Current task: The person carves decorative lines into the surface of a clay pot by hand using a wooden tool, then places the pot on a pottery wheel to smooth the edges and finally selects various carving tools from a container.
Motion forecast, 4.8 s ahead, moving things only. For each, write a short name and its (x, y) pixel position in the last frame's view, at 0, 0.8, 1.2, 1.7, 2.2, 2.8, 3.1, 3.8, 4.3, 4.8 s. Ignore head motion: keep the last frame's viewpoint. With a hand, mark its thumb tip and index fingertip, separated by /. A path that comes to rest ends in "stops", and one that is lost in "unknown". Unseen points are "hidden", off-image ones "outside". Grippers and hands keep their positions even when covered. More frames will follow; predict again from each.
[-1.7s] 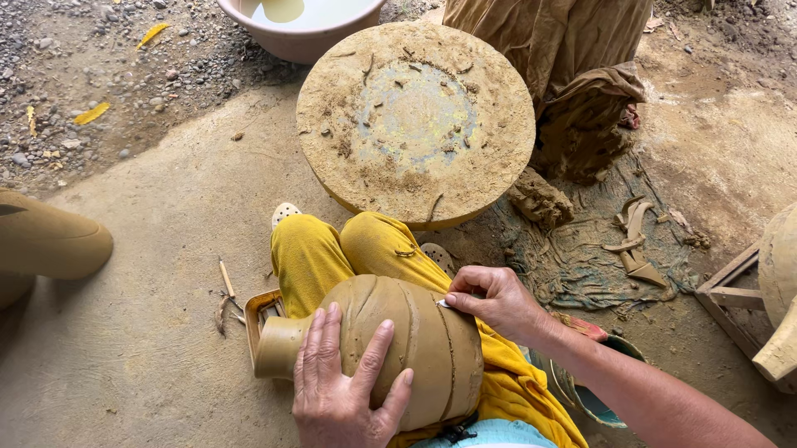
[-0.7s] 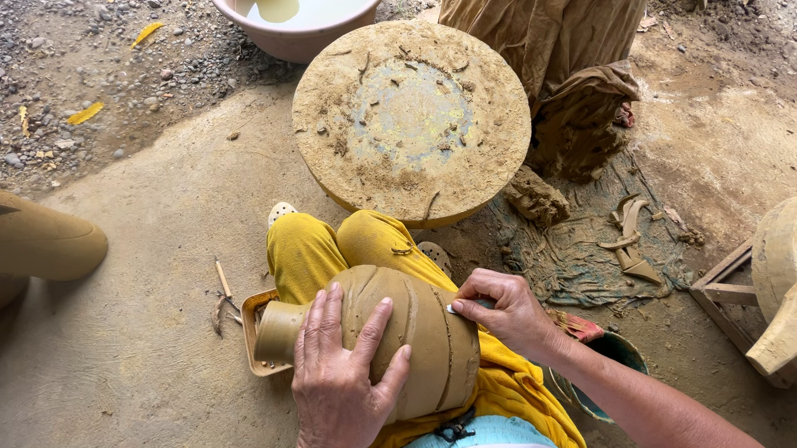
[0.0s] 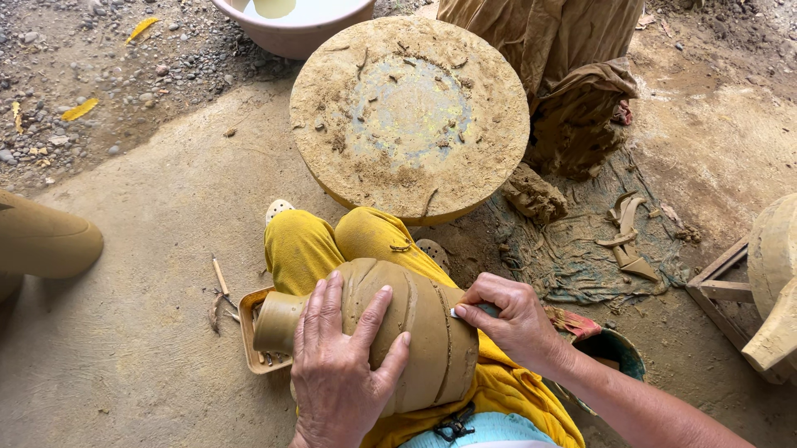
small metal carving blade: (460, 311) (467, 244) (432, 255) (440, 281) (445, 287) (452, 289) (455, 290) (459, 296) (462, 301) (462, 306)
left hand: (404, 337)/(385, 286) (392, 372)/(350, 296) (388, 374)/(342, 320) (386, 368)/(358, 312) (397, 373)/(372, 319) (397, 362)/(375, 310) (397, 359)/(376, 305) (398, 352)/(376, 300) (398, 344)/(379, 292) (402, 339)/(379, 288)
right hand: (458, 310)/(464, 310) (479, 250)/(469, 257) (437, 255)/(430, 261) (442, 280)/(439, 277) (445, 288)/(446, 283) (451, 291)/(454, 288) (454, 292)/(457, 290) (457, 298)/(460, 294) (462, 304)/(466, 301) (465, 310)/(469, 306)

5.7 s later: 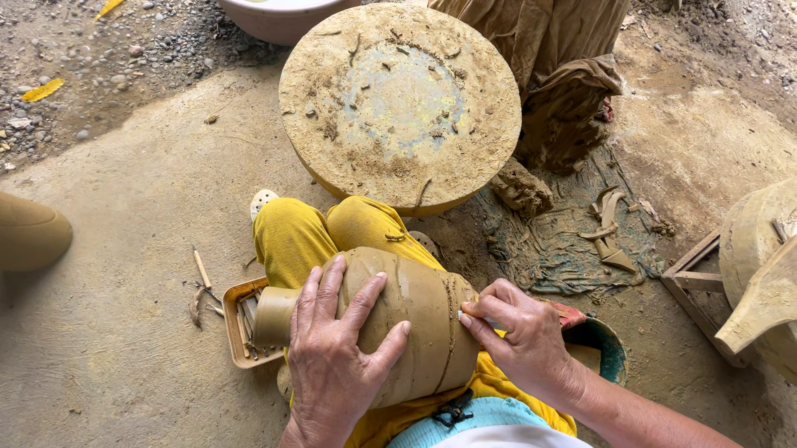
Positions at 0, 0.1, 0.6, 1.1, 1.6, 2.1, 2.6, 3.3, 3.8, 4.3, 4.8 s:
grooved clay pot: (376, 325) (376, 325) (374, 323) (372, 326) (375, 328) (371, 349) (374, 344) (375, 337) stops
small metal carving blade: (464, 316) (464, 317) (461, 326) (453, 300) (447, 281) (442, 265) (453, 288) (457, 294) (460, 298) (461, 302) (462, 307)
left hand: (402, 328)/(379, 277) (404, 328)/(378, 275) (402, 323)/(376, 272) (399, 320)/(369, 269) (364, 416)/(331, 345) (380, 346)/(334, 282) (400, 359)/(376, 297) (401, 345)/(379, 289) (402, 337)/(381, 287) (403, 334)/(380, 284) (403, 331)/(380, 279)
right hand: (468, 319)/(468, 309) (467, 321)/(468, 311) (465, 332)/(467, 319) (462, 338)/(454, 322) (474, 240)/(464, 234) (431, 267)/(421, 278) (457, 290)/(448, 282) (456, 295)/(456, 290) (461, 300)/(464, 299) (461, 304)/(466, 302) (463, 309)/(468, 307)

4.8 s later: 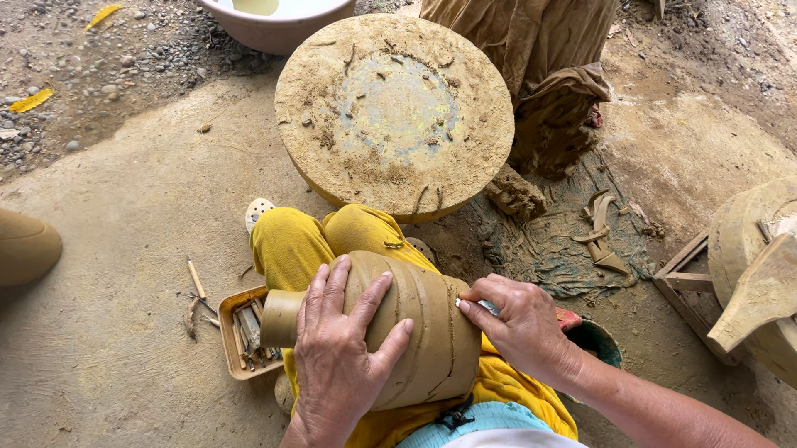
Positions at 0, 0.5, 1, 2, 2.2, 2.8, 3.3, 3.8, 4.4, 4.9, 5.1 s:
grooved clay pot: (379, 329) (380, 326) (381, 323) (382, 320) (382, 321) (382, 320) (383, 329) (379, 327) (383, 361) stops
small metal carving blade: (463, 302) (462, 311) (461, 322) hidden hidden hidden (469, 314) (476, 260) (449, 249) (452, 289) (453, 295)
left hand: (407, 326)/(384, 275) (407, 321)/(384, 271) (406, 315)/(384, 266) (408, 308)/(386, 260) (409, 308)/(387, 260) (408, 306)/(387, 260) (403, 321)/(381, 272) (396, 365)/(352, 301) (409, 362)/(374, 304) stops
right hand: (465, 304)/(469, 303) (465, 314)/(468, 308) (466, 329)/(470, 318) (467, 346)/(470, 331) (467, 350)/(468, 335) (467, 357)/(468, 344) (446, 363)/(466, 298) (464, 254)/(447, 259) (434, 265)/(442, 228) (445, 292)/(448, 286) (446, 297)/(454, 291)

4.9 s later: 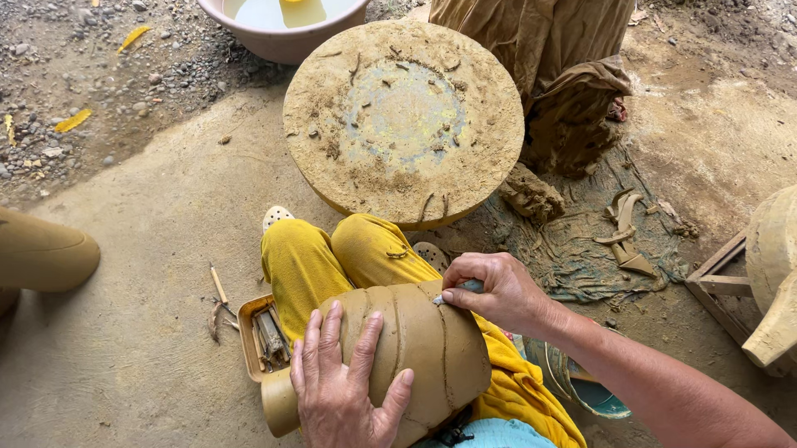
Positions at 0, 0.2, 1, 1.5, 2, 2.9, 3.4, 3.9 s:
grooved clay pot: (381, 366) (379, 367) (382, 358) (380, 358) (378, 359) (378, 356) (379, 355) (379, 349)
small metal carving blade: (453, 294) (453, 301) (458, 316) (454, 324) (452, 332) (447, 354) (448, 368) (449, 383)
left hand: (411, 373)/(373, 317) (408, 370)/(371, 315) (411, 356)/(377, 303) (412, 353)/(376, 301) (415, 354)/(376, 300) (414, 349)/(375, 297) (414, 345)/(378, 293) (410, 336)/(374, 287)
right hand: (446, 297)/(449, 291) (448, 303)/(456, 296) (460, 312)/(474, 312) (464, 319)/(477, 318) (465, 326)/(476, 327) (462, 344)/(473, 345) (461, 357)/(469, 350) (463, 369)/(472, 365)

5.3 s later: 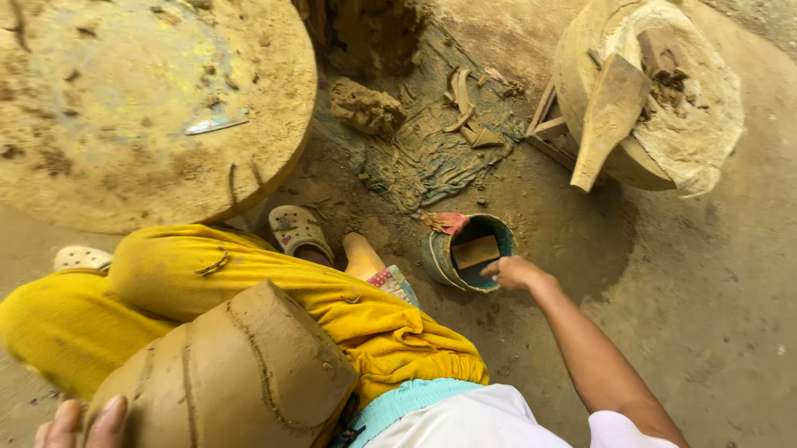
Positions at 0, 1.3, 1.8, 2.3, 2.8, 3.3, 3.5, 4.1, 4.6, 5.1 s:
grooved clay pot: (218, 386) (214, 421) (209, 417) (190, 423) (218, 424) (203, 417) (221, 398) (198, 390) (211, 375) (205, 395)
left hand: (127, 421)/(117, 401) (230, 444)/(147, 403) (219, 434)/(137, 398) (204, 410)/(123, 372) (218, 435)/(144, 395) (191, 392)/(140, 348) (187, 373)/(139, 331) (170, 346)/(127, 311) (162, 322)/(135, 290) (180, 360)/(128, 325)
right hand: (495, 278)/(484, 270) (298, 331)/(285, 323) (280, 305)/(267, 302) (317, 435)/(291, 387) (303, 323)/(284, 298) (331, 418)/(295, 380) (332, 417)/(315, 399) (315, 404)/(290, 366) (325, 388)/(293, 353) (303, 362)/(281, 328)

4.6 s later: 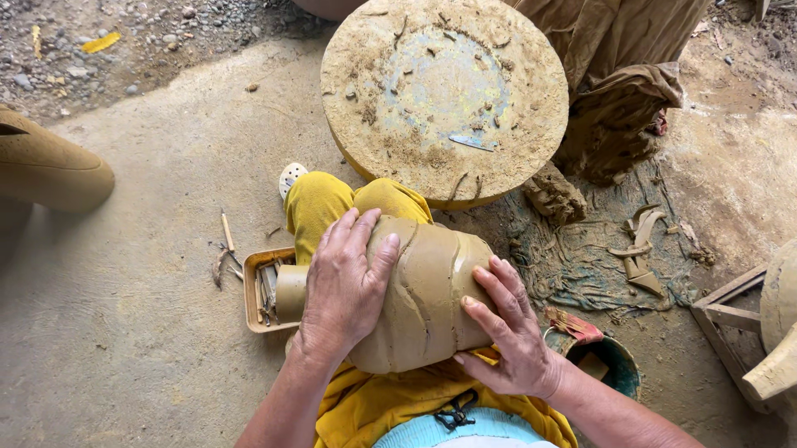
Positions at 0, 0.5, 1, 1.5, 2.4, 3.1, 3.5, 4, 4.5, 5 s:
grooved clay pot: (395, 295) (387, 307) (397, 298) (391, 314) (394, 332) (395, 336) (389, 318) (380, 339) stops
left hand: (392, 238)/(370, 210) (392, 270)/(363, 230) (395, 244)/(373, 213) (392, 279)/(370, 236) (379, 330)/(358, 274) (398, 395)/(340, 300) (358, 403)/(341, 368) (401, 412)/(346, 326) (404, 419)/(359, 335) (394, 419)/(351, 327)
right hand: (459, 355)/(465, 309) (456, 324)/(458, 286) (468, 365)/(451, 355) (459, 329)/(460, 288) (476, 401)/(461, 377) (468, 242)/(432, 257) (509, 259)/(451, 250) (455, 365)/(440, 285) (465, 289)/(450, 254) (455, 343)/(441, 279)

